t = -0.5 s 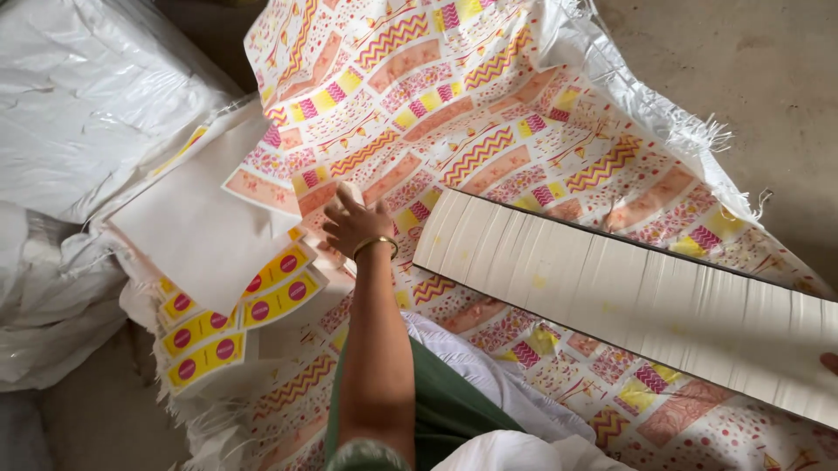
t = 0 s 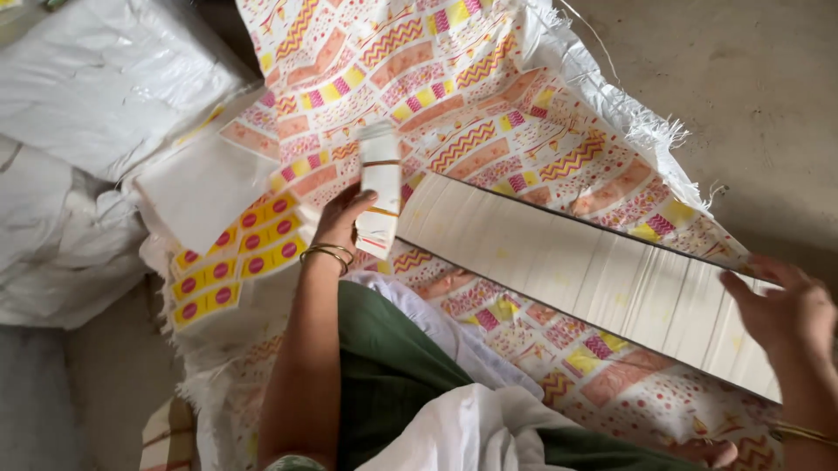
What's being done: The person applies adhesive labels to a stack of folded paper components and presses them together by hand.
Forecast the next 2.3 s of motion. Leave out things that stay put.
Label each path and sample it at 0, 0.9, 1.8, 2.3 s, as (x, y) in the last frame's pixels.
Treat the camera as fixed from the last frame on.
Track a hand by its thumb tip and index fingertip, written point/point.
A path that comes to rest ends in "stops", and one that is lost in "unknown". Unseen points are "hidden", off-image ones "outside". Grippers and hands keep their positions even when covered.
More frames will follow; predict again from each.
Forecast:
small rubber-banded bundle of paper pieces: (378, 191) (356, 132) (449, 174) (479, 208)
left hand: (374, 196)/(367, 182) (364, 157)/(330, 127) (453, 196)/(447, 166) (484, 225)/(485, 201)
right hand: (720, 279)/(751, 268) (792, 324)/(819, 325) (766, 338)/(797, 352) (775, 325)/(800, 343)

